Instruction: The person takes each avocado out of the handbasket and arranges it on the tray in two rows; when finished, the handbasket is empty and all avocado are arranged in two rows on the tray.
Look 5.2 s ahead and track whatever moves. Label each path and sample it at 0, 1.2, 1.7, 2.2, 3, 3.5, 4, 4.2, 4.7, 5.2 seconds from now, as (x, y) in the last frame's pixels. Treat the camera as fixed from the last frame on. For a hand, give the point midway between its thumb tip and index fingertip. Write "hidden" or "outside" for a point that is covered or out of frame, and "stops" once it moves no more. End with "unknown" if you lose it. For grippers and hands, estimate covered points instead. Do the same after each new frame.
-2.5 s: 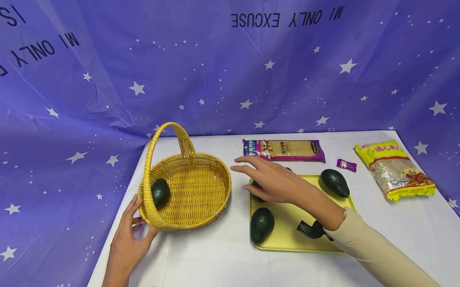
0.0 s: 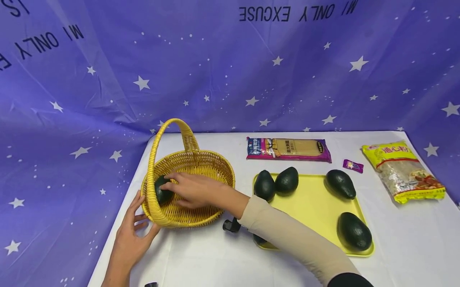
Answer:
dark green avocado: (163, 191) (163, 194) (167, 192) (172, 189) (187, 185) (204, 182) (224, 183) (232, 183) (249, 184) (270, 191)
right hand: (165, 196) (156, 201) (160, 200) (167, 198) (182, 193) (199, 191) (219, 193) (227, 193) (245, 196) (266, 202)

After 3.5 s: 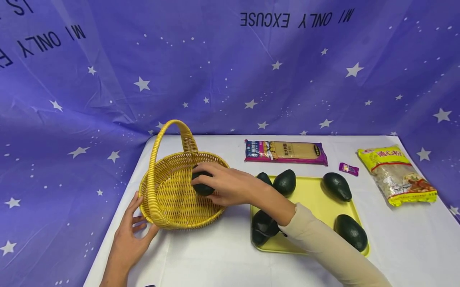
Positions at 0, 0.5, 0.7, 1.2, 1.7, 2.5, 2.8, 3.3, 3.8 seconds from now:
dark green avocado: (203, 183) (223, 184) (232, 184) (249, 185) (268, 192) (291, 209) (296, 218) (302, 227) (301, 227)
right hand: (198, 192) (218, 194) (226, 194) (244, 197) (265, 203) (286, 218) (290, 228) (297, 238) (295, 240)

